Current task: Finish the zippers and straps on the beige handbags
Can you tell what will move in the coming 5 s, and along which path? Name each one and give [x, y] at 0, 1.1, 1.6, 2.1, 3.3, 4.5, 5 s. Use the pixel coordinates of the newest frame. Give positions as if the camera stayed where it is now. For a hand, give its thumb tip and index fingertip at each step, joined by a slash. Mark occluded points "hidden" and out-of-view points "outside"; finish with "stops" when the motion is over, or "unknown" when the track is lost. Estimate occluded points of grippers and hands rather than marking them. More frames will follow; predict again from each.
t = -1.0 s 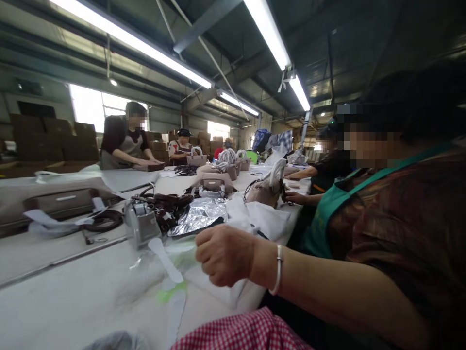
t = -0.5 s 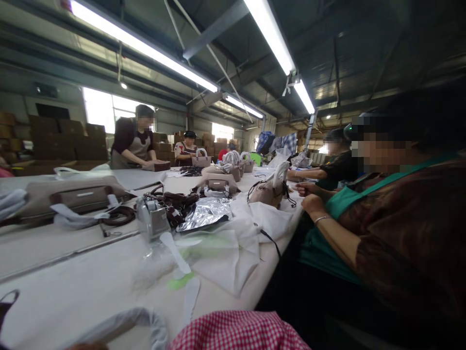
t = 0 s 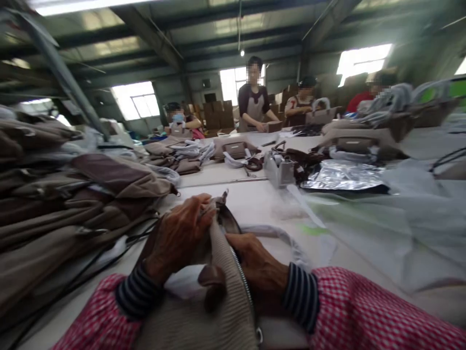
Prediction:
beige ribbed handbag with wrapped handles: [215, 292] [215, 244] [227, 234] [174, 142] stops
beige ribbed handbag with wrapped handles: hidden [89, 176] [89, 176] [103, 179] [43, 134] [126, 281] [161, 294]
left hand: [210, 211]/[207, 200] [133, 273]/[141, 263] [145, 285]/[157, 248] [123, 176]/[120, 156] outside/[13, 53] [133, 163]/[124, 179] [254, 305]/[247, 275]

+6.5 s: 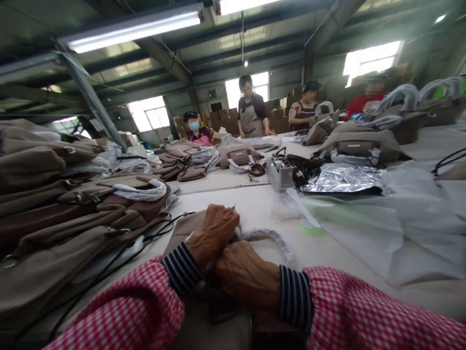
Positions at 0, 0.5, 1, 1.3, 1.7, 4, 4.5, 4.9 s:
beige ribbed handbag with wrapped handles: [211, 277] [213, 277] [210, 274] [203, 279] [210, 291] hidden [213, 217] [215, 224]
left hand: [229, 221]/[232, 222] [231, 211]/[224, 219] [220, 204]/[219, 214] [218, 202]/[214, 214] [218, 208]/[221, 206] unknown
right hand: [217, 269]/[224, 273] [236, 227]/[234, 229] [230, 212]/[231, 218] [242, 223]/[243, 233] [250, 274]/[241, 271] unknown

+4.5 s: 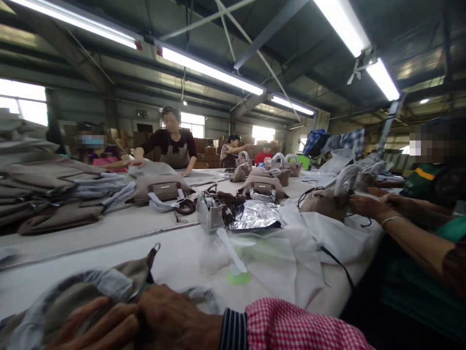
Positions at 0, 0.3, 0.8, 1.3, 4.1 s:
beige ribbed handbag with wrapped handles: [91, 306] [92, 323] outside outside outside
right hand: outside/[142, 336] outside outside/[123, 349] outside [117, 307]/[122, 283]

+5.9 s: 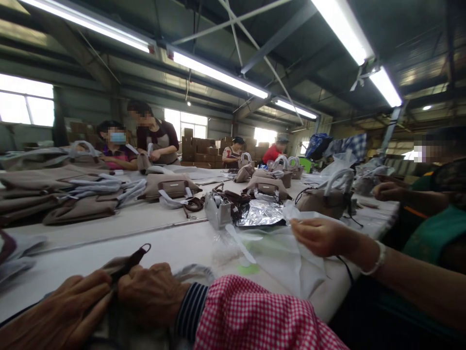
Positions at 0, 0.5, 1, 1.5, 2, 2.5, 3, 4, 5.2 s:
beige ribbed handbag with wrapped handles: [116, 316] [111, 347] outside outside outside outside outside outside outside

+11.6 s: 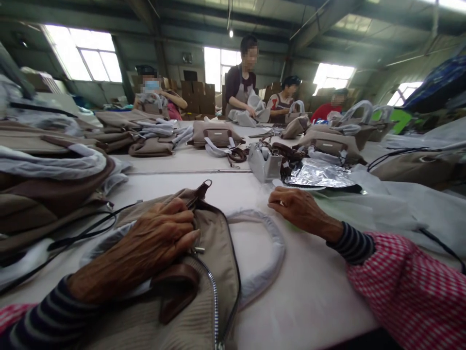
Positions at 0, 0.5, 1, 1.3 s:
beige ribbed handbag with wrapped handles: [171, 282] [171, 283] [171, 291] [166, 298]
right hand: [271, 202]/[273, 209] [294, 207]/[294, 213] [306, 226]/[306, 239] [300, 221]/[301, 228]

